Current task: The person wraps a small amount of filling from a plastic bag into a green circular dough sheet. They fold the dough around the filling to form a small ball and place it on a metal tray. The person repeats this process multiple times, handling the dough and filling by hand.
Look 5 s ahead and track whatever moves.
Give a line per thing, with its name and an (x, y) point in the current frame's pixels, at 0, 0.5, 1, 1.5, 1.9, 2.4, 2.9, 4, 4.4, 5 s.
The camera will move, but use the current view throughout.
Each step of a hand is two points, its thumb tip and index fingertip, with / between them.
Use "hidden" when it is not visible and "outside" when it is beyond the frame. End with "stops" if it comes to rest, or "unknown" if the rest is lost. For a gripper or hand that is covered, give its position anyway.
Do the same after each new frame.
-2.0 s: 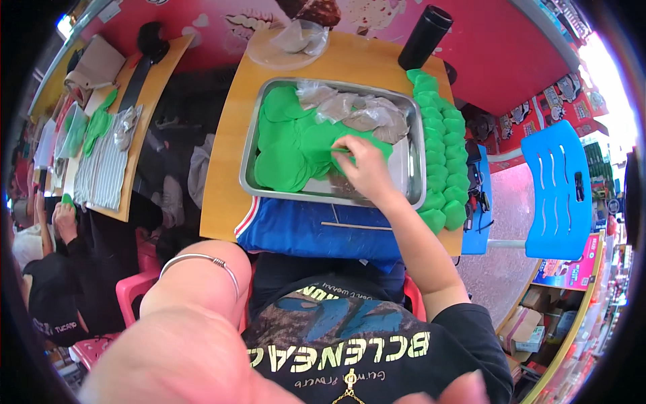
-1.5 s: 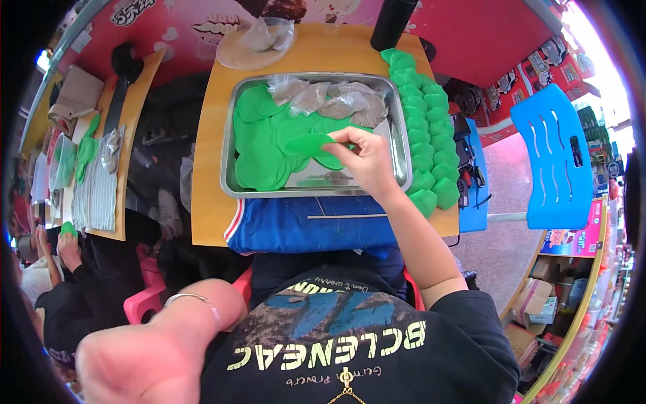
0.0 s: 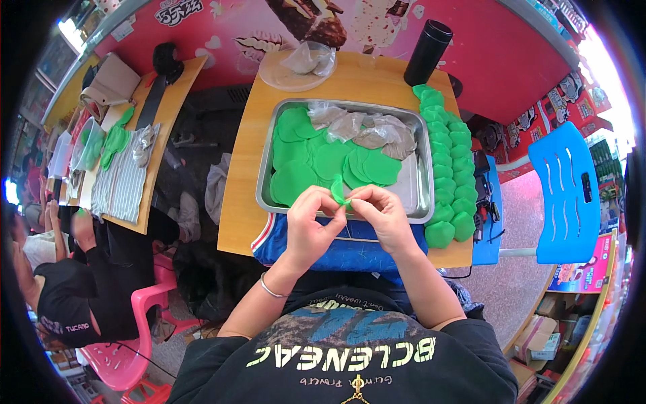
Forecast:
green circular sheet: (340, 192) (349, 182) (356, 175) (343, 176) (351, 173) (352, 165) (344, 178) (359, 219) (355, 208) (352, 207)
left hand: (339, 207)/(334, 205) (343, 193)/(341, 190) (358, 210)/(350, 213) (351, 193)/(335, 189) (341, 187)/(338, 178) (343, 180)/(339, 178) (351, 195)/(347, 189) (339, 207)/(359, 214) (341, 196)/(351, 205) (351, 209)/(354, 208)
right hand: (353, 203)/(351, 200) (351, 203)/(356, 198) (363, 183)/(366, 177) (354, 195)/(358, 186) (351, 193)/(358, 185) (357, 181)/(366, 167) (356, 185)/(360, 172) (366, 194)/(367, 191) (367, 203)/(365, 197) (369, 197)/(366, 192)

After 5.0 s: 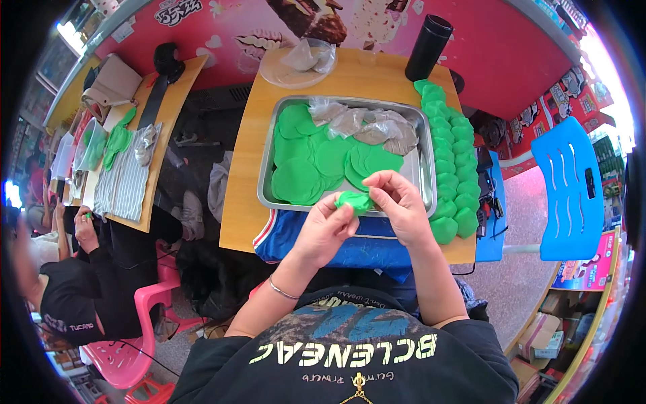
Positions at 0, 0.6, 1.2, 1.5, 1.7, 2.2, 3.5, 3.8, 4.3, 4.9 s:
green circular sheet: (354, 202) (353, 208) (353, 210) (357, 201) (354, 202) (344, 216) (346, 229) (349, 228) (350, 221) (332, 210)
thin wooden stick: (376, 236) (376, 236) (376, 236) (376, 236) (376, 236) hidden hidden hidden hidden (364, 231)
left hand: (353, 204)/(356, 203) (347, 204)/(354, 211) (350, 227)/(354, 218) (337, 199)/(343, 191) (334, 195)/(350, 194) (343, 197)/(343, 202) (347, 200)/(341, 209) (344, 198)/(339, 206) (346, 202)/(342, 203) (316, 201)/(319, 196)
right hand: (371, 192)/(367, 188) (362, 201)/(366, 201) (372, 190)/(373, 196) (378, 201)/(382, 200) (370, 218)/(379, 214) (352, 229)/(356, 220) (365, 223)/(362, 213) (369, 218)/(376, 214) (363, 211)/(377, 206) (384, 238)/(380, 230)

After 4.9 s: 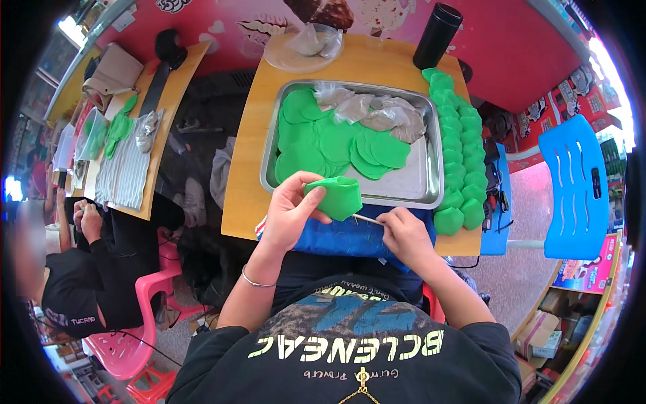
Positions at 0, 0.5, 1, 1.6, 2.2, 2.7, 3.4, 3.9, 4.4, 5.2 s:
green circular sheet: (337, 197) (345, 195) (348, 204) (365, 215) (369, 217) (361, 209) (381, 214) (382, 213) (376, 206) (364, 206)
thin wooden stick: (369, 219) (382, 200) (392, 199) hidden hidden (385, 218) hidden hidden hidden hidden
left hand: (321, 187)/(324, 182) (336, 205)/(342, 189) (341, 219)/(347, 192) (360, 223)/(365, 206) (359, 217)/(365, 209) (350, 216)/(360, 189) (354, 209)/(364, 199) (357, 210)/(367, 194) (356, 197)/(363, 186) (352, 196)/(352, 188)
right hand: (389, 227)/(385, 218) (405, 210)/(397, 195) (420, 204)/(415, 190) (390, 224)/(387, 210) (391, 224)/(388, 215) (388, 225)/(383, 219) (390, 228)/(388, 221) (390, 225)/(392, 203) (388, 219)/(387, 209) (382, 218)/(378, 202)

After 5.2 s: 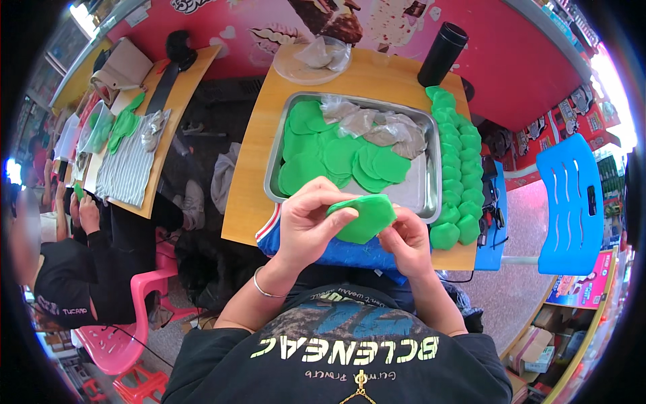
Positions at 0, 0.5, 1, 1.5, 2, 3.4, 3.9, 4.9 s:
green circular sheet: (363, 218) (362, 222) (356, 222) (352, 224) (349, 215) (316, 191) (300, 223) (358, 243)
thin wooden stick: hidden hidden hidden hidden hidden (376, 196) (357, 190) (357, 190)
small plastic bag of brown filling: (383, 135) (383, 135) (383, 135) (383, 135) (383, 135) (383, 135) (381, 131) (369, 183)
left hand: (354, 208)/(353, 200) (356, 215)/(353, 207) (352, 212)/(348, 210) (345, 207)/(344, 207) (341, 208)/(341, 200) (297, 182)/(296, 178) (306, 186)/(313, 185) (373, 201)/(370, 186)
right hand: (380, 230)/(377, 215) (380, 234)/(379, 218) (377, 234)/(373, 220) (378, 235)/(370, 218) (378, 230)/(372, 211) (395, 197)/(394, 188) (391, 135)/(393, 127) (385, 194)/(379, 184)

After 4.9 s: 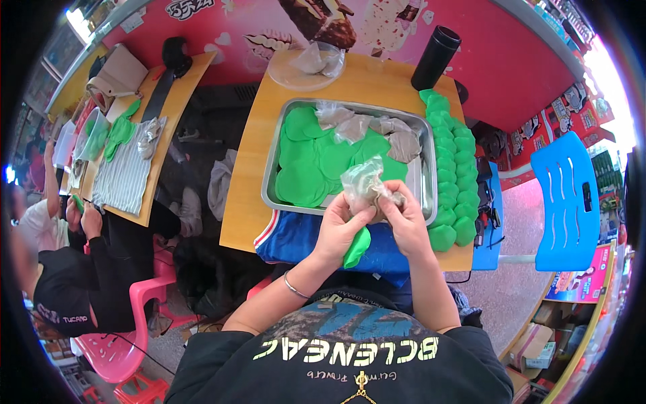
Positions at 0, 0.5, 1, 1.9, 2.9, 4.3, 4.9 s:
green circular sheet: (356, 247) (342, 253) (343, 259) (351, 217) (354, 223) (351, 227) (356, 229)
small plastic bag of brown filling: (367, 189) (385, 212) (377, 220) (403, 202) (387, 214) (389, 227) (383, 220)
left hand: (371, 206)/(368, 191) (361, 214)/(360, 214) (365, 218)/(373, 208) (338, 201)/(340, 204) (355, 211)/(356, 216) (351, 216)/(351, 220) (354, 215)/(360, 215)
right hand: (382, 199)/(376, 189) (391, 201)/(388, 188) (380, 215)/(387, 204) (391, 216)/(390, 197) (371, 224)/(367, 211) (371, 228)/(371, 221) (372, 222)/(376, 203)

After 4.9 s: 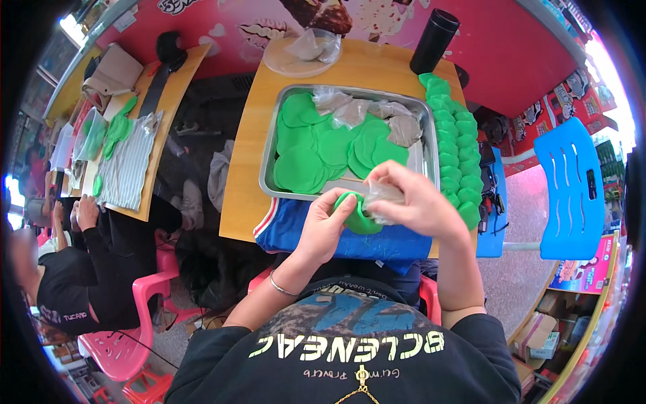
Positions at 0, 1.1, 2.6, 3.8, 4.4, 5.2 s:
green circular sheet: (357, 214) (353, 207) (296, 216) (306, 214) (341, 223) (342, 227)
small plastic bag of brown filling: (383, 201) (377, 202) (318, 213) (327, 216) (359, 220) (372, 224)
left hand: (354, 199)/(361, 200) (365, 200)/(365, 197) (301, 197)/(310, 200) (321, 196)/(320, 202) (338, 214)/(337, 194) (341, 212)/(340, 217)
right hand: (373, 206)/(377, 186) (371, 200)/(378, 186) (346, 225)/(345, 215) (361, 225)/(362, 210) (363, 216)/(364, 208) (360, 227)/(363, 216)

